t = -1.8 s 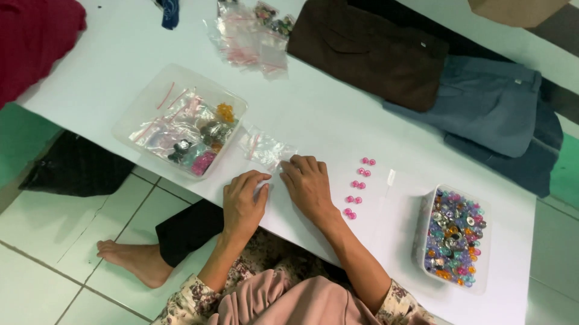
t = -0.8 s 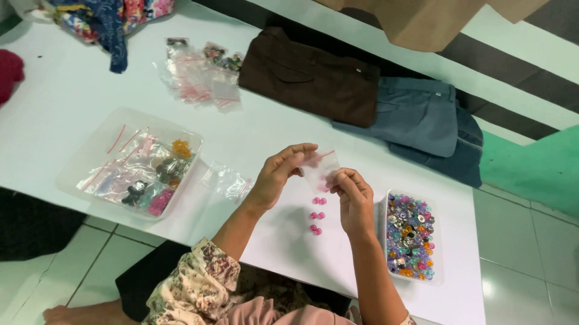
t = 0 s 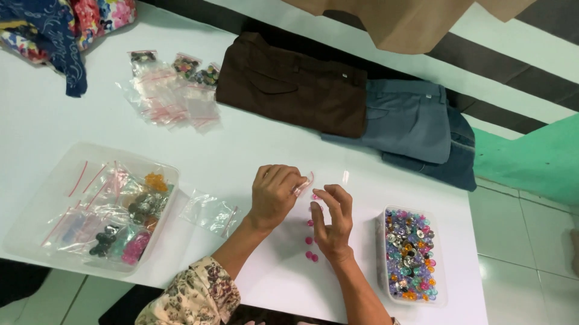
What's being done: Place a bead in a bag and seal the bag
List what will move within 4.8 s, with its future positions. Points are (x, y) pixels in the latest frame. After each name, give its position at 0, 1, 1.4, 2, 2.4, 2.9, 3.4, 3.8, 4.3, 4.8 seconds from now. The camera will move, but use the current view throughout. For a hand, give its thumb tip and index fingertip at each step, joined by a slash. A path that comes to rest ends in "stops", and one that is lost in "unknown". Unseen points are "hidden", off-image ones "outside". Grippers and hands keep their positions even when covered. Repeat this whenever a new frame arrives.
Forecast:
small clear zip bag: (304, 185) (317, 195) (318, 193) (319, 192) (317, 194) (314, 188) (309, 193) (305, 194) (301, 187) (308, 192)
left hand: (307, 176)/(301, 182) (321, 210)/(326, 180) (320, 204)/(325, 182) (319, 199)/(321, 183) (319, 189)/(312, 189) (316, 185)/(305, 188) (315, 212)/(320, 179) (313, 214)/(315, 186) (308, 202)/(308, 176) (315, 211)/(317, 178)
right hand: (316, 202)/(315, 191) (320, 195)/(322, 198) (317, 196)/(316, 192) (322, 192)/(323, 189) (322, 193)/(323, 194) (317, 199)/(315, 194) (317, 203)/(312, 203) (313, 205)/(308, 203) (331, 195)/(328, 189) (316, 199)/(318, 205)

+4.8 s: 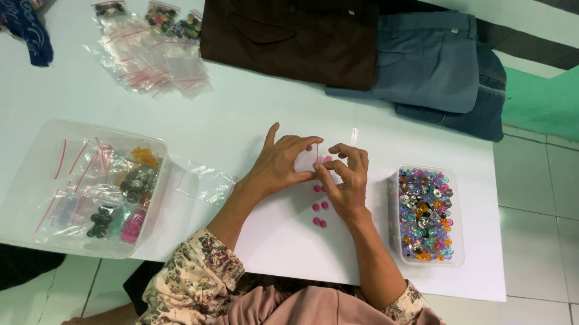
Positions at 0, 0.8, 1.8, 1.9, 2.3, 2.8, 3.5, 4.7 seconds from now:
pair of pink beads: (321, 172) (321, 172) (321, 172) (321, 172) (321, 172) (321, 172) (325, 155) hidden
left hand: (318, 177)/(318, 140) (322, 171)/(324, 145) (308, 165)/(306, 134) (309, 166)/(306, 136) (315, 173)/(315, 144) (310, 168)/(308, 137) (317, 174)/(316, 141) (320, 180)/(319, 141)
right hand: (317, 164)/(320, 170) (317, 164)/(318, 154) (321, 160)/(323, 155) (322, 161)/(324, 156) (321, 158)/(321, 151) (328, 174)/(329, 160) (324, 160)/(325, 148) (321, 189)/(320, 179)

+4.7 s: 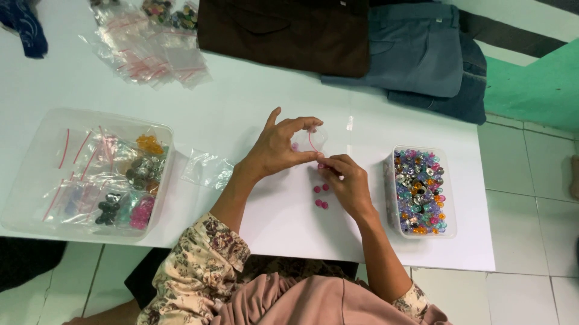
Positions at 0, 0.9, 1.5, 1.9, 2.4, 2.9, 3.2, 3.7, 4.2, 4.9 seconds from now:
small clear zip bag: (308, 140) (307, 139) (316, 149) (318, 152) (308, 139) (312, 145) (313, 150) (315, 158) (340, 139) (341, 145)
pair of pink beads: (321, 188) (321, 188) (341, 164) hidden hidden hidden hidden hidden hidden hidden
pair of pink beads: (321, 204) (321, 204) (321, 204) (321, 204) (322, 201) (336, 172) (324, 143) hidden hidden hidden
left hand: (321, 160)/(319, 123) (318, 157)/(317, 122) (329, 171)/(330, 135) (333, 173)/(332, 137) (322, 157)/(319, 122) (323, 166)/(324, 131) (326, 168)/(327, 135) (319, 138)/(336, 137) (332, 154)/(333, 142) (336, 154)/(335, 149)
right hand: (322, 172)/(320, 162) (326, 191)/(326, 177) (340, 167)/(340, 159) (343, 155)/(344, 144) (320, 207)/(320, 194) (333, 176)/(332, 167) (332, 146)/(330, 134) (325, 158)/(330, 138) (342, 148)/(339, 148) (340, 147)/(336, 149)

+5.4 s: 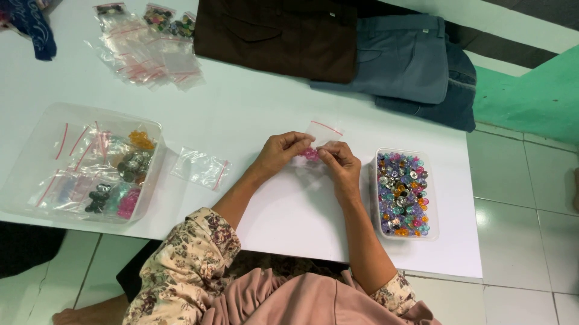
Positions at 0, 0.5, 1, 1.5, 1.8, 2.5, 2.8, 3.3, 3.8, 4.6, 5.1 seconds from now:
left hand: (311, 142)/(314, 140) (315, 159)/(315, 150) (315, 162)/(312, 155) (316, 163)/(314, 157) (315, 163)/(313, 156) (316, 156)/(315, 148) (313, 151)/(312, 148) (316, 153)/(314, 150) (316, 150)/(315, 149) (320, 149)/(320, 146) (314, 153)/(312, 147)

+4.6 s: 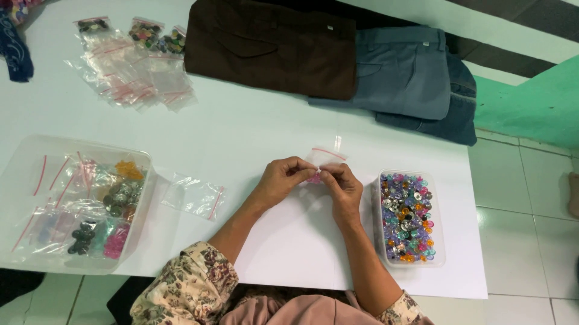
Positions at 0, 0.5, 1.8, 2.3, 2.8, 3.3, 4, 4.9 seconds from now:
small clear zip bag: (323, 164) (320, 161) (316, 164) (320, 166) (319, 168) (321, 177) (312, 171) (307, 178)
left hand: (319, 174)/(318, 170) (312, 179)/(310, 172) (309, 169)/(308, 166) (312, 174)/(310, 167) (317, 184)/(311, 182) (318, 193)/(308, 191) (319, 175)/(313, 171) (319, 181)/(317, 177)

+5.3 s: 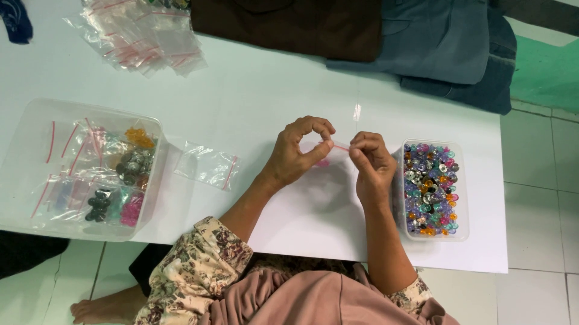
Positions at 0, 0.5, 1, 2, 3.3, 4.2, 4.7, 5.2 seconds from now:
small clear zip bag: (332, 152) (330, 147) (324, 136) (72, 168) (56, 185) hidden hidden hidden
left hand: (330, 144)/(328, 143) (324, 137)/(324, 129) (318, 141)/(315, 137) (72, 171)/(59, 180) (102, 202)/(109, 221) (410, 186)/(408, 176) (400, 179)/(398, 181) (397, 192)/(408, 168)
right hand: (351, 149)/(352, 148) (310, 162)/(314, 159) (317, 154)/(315, 149) (79, 187)/(90, 173) (117, 138)/(112, 155) (440, 215)/(442, 174) (433, 201)/(435, 172) (433, 211)/(444, 172)

